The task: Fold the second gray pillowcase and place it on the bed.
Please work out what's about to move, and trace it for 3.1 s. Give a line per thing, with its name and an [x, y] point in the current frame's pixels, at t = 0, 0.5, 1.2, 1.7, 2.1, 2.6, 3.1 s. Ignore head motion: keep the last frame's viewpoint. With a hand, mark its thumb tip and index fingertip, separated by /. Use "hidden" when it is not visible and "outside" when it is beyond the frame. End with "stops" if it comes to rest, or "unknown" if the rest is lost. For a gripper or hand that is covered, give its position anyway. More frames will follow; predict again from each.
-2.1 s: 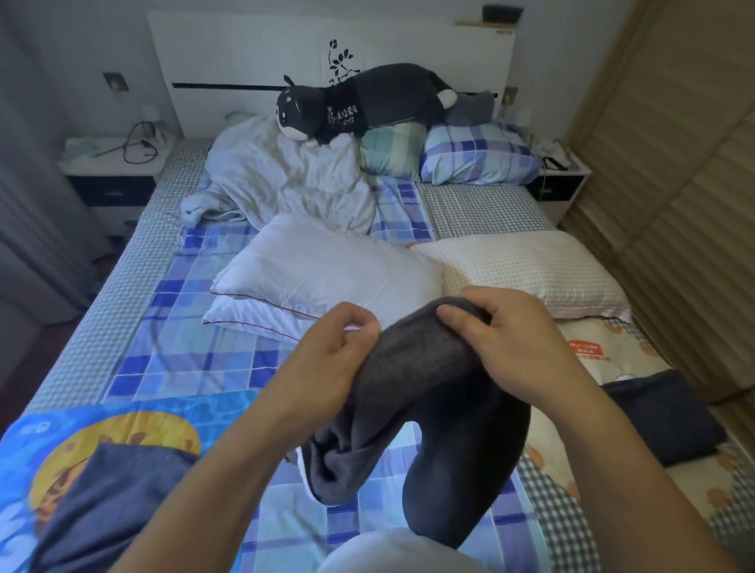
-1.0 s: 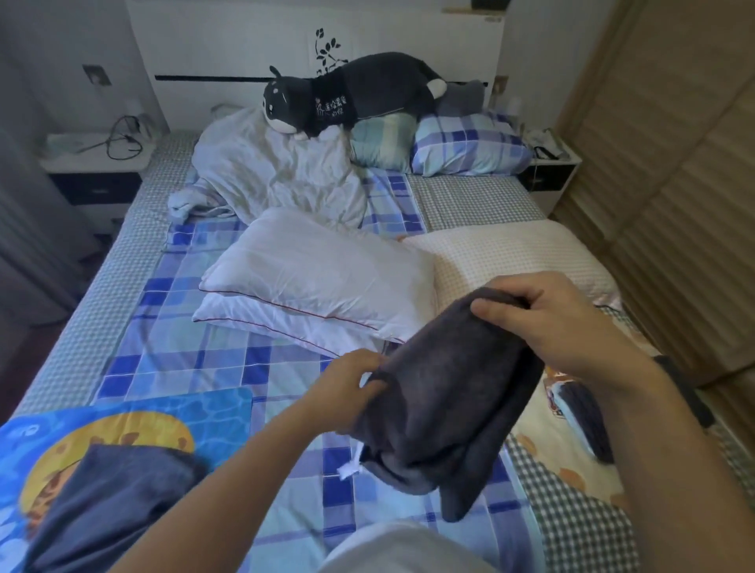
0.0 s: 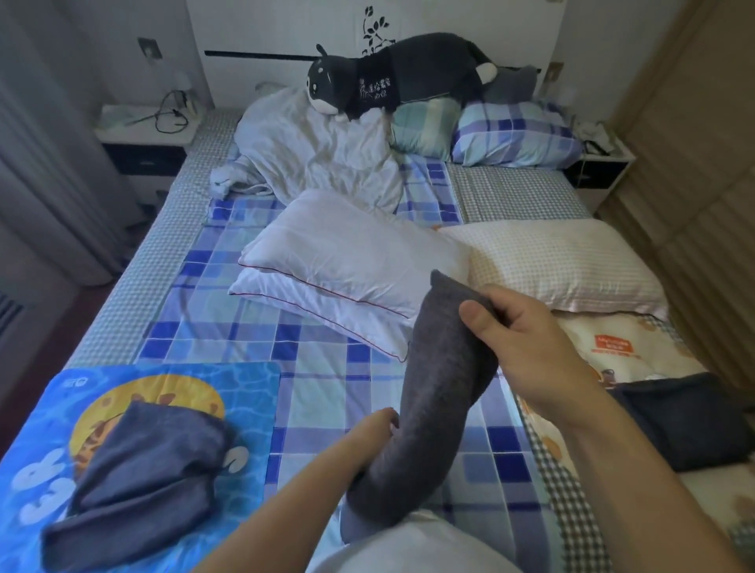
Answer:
gray pillowcase: [431, 396] [419, 382] [429, 378] [411, 376] [420, 415] [438, 400] [438, 399]
left hand: [402, 440]/[397, 439] [303, 337]/[304, 326] [350, 331]/[373, 330] [392, 349]/[408, 324] [414, 344]/[425, 338] [410, 346]/[420, 323] [409, 322]/[418, 329]
right hand: [458, 305]/[454, 326] [512, 328]/[507, 331] [547, 374]/[552, 365] [430, 361]/[429, 350] [432, 349]/[425, 327] [446, 330]/[432, 328] [448, 315]/[439, 314]

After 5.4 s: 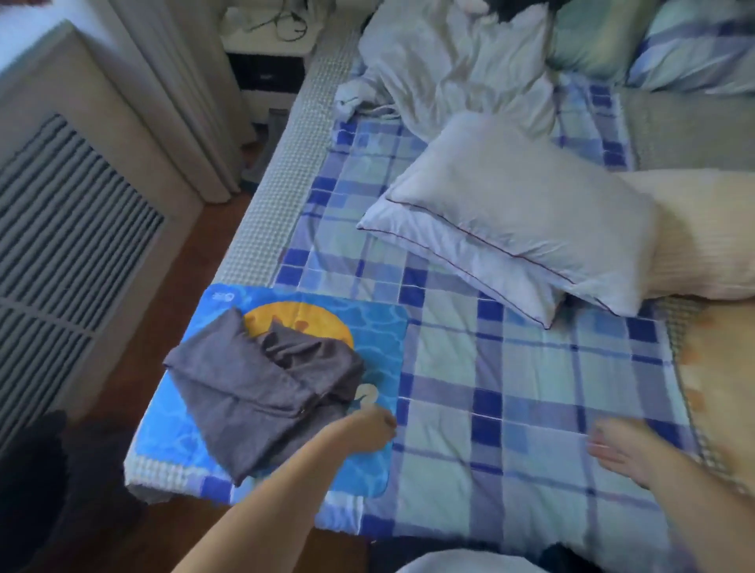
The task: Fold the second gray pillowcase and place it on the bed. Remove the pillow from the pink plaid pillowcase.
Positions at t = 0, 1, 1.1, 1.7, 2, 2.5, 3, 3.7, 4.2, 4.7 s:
white pillow with red piping: [525, 207] [554, 210] [534, 210] [532, 185] [536, 183] stops
white pillow with red piping: [460, 260] [460, 260] [507, 261] [510, 242] [502, 248] stops
pink plaid pillowcase: [702, 233] [702, 233] [702, 233] [702, 233] [752, 252] outside [743, 366] [572, 433] [574, 435] [591, 445]
left hand: [392, 427]/[402, 426] [548, 288]/[544, 308] [578, 287]/[559, 294] [574, 244]/[603, 213] [580, 248]/[600, 216] outside outside [555, 479]/[543, 442] outside outside
right hand: [595, 429]/[586, 431] [658, 258]/[655, 252] [644, 252]/[640, 245] [646, 229]/[641, 226] [687, 272]/[676, 288] outside outside [744, 469]/[736, 431] outside outside

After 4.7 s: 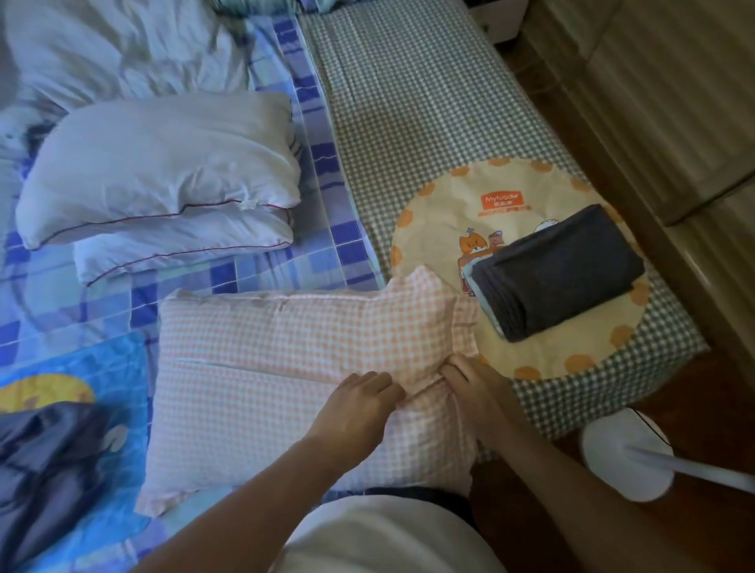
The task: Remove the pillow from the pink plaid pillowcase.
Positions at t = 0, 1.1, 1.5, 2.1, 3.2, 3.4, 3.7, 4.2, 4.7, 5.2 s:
pink plaid pillowcase: [307, 384] [292, 372] [267, 370] [211, 397] [24, 454] [57, 411] [8, 413] outside outside outside
left hand: [371, 421]/[397, 409] [236, 366]/[240, 350] [181, 348]/[190, 362] [132, 414]/[127, 409] [41, 402]/[19, 429] [41, 385]/[87, 372] outside outside outside outside
right hand: [461, 387]/[446, 374] [286, 367]/[275, 353] [249, 374]/[237, 367] [219, 426]/[211, 427] [95, 435]/[99, 422] [38, 443]/[67, 408] [29, 310]/[33, 324] outside outside outside

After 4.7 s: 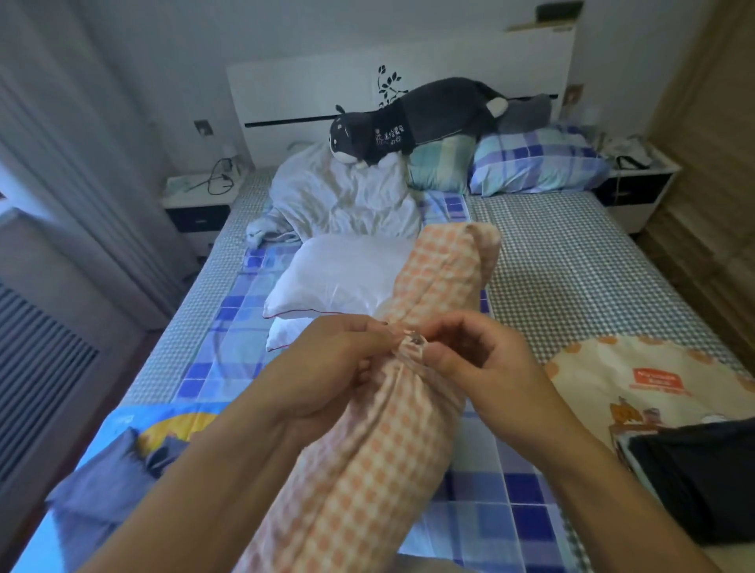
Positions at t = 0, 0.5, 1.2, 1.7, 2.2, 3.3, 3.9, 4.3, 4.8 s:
pink plaid pillowcase: [395, 408] [387, 415] [388, 402] [331, 355] [365, 365] [399, 443] [477, 507] [483, 516] [482, 525]
cream pillow insert: hidden hidden hidden hidden [338, 372] [352, 447] [395, 459] [395, 459] [396, 450]
left hand: [414, 345]/[393, 354] [408, 334]/[412, 350] [387, 302]/[372, 332] [268, 234]/[268, 262] [387, 419]/[382, 421] [431, 465]/[424, 476] [444, 513]/[415, 528] [432, 509]/[418, 533] [422, 462]/[430, 456]
right hand: [421, 351]/[420, 339] [414, 350]/[414, 340] [418, 347]/[426, 378] [446, 353]/[442, 376] [392, 394]/[404, 410] [443, 435]/[448, 449] [545, 424]/[544, 433] [528, 404]/[522, 382] [469, 384]/[461, 400]

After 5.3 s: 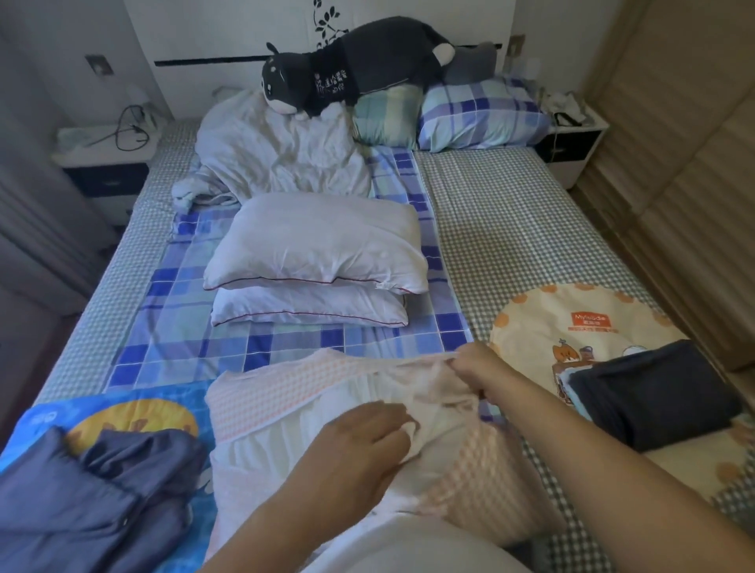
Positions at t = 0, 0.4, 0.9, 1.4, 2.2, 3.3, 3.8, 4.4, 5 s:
pink plaid pillowcase: [484, 473] [496, 483] [475, 503] [482, 463] [463, 345] [482, 410] [430, 443] [426, 432] [486, 455]
cream pillow insert: [366, 425] [365, 442] [383, 443] [380, 417] [336, 375] [309, 474] [293, 463] [274, 459] [307, 457]
left hand: [404, 442]/[403, 446] [425, 454]/[386, 476] [450, 433]/[410, 458] [323, 309]/[287, 345] [361, 306]/[332, 329] [239, 467]/[198, 495] [318, 423]/[316, 403] [357, 434]/[349, 436] [344, 397]/[315, 385]
right hand: [453, 359]/[445, 362] [453, 382]/[449, 381] [503, 466]/[506, 458] [515, 431]/[507, 429] [483, 249]/[462, 269] [516, 362]/[525, 373] [445, 385]/[445, 388] [391, 331]/[398, 339] [532, 459]/[557, 448]

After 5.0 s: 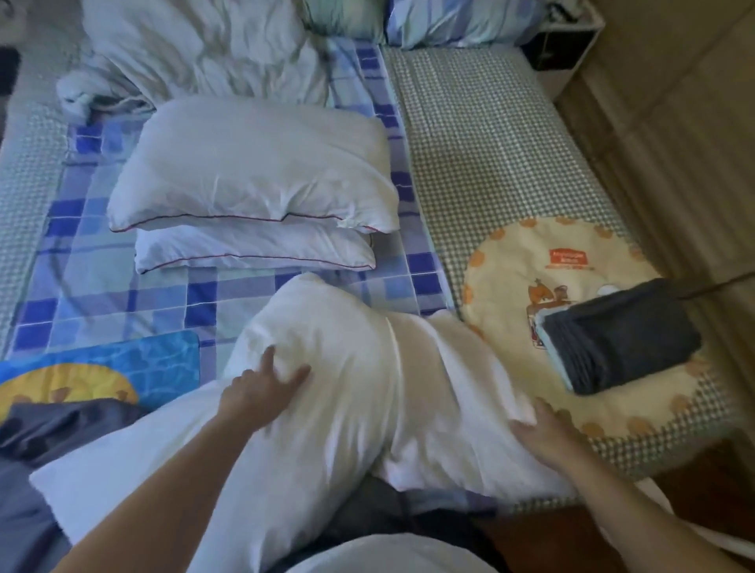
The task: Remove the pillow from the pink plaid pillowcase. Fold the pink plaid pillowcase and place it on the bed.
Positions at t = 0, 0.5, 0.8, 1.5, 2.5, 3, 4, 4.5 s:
pink plaid pillowcase: [460, 408] [452, 402] [446, 399] [600, 312] [600, 312] [531, 297] [558, 335] hidden
cream pillow insert: [265, 425] [256, 434] [199, 390] [395, 230] [597, 138] [548, 185] stops
left hand: [303, 363]/[269, 348] [261, 412]/[233, 414] [199, 340]/[164, 348] [541, 111]/[521, 99] outside [485, 346]/[470, 325] [293, 306]/[315, 245] [274, 224]/[323, 225]
right hand: [509, 415]/[534, 400] [451, 412]/[449, 417] [440, 387]/[445, 389] [616, 206]/[568, 216] [741, 131]/[675, 156] [557, 285]/[555, 279] [553, 265]/[546, 262] [500, 243]/[494, 281]

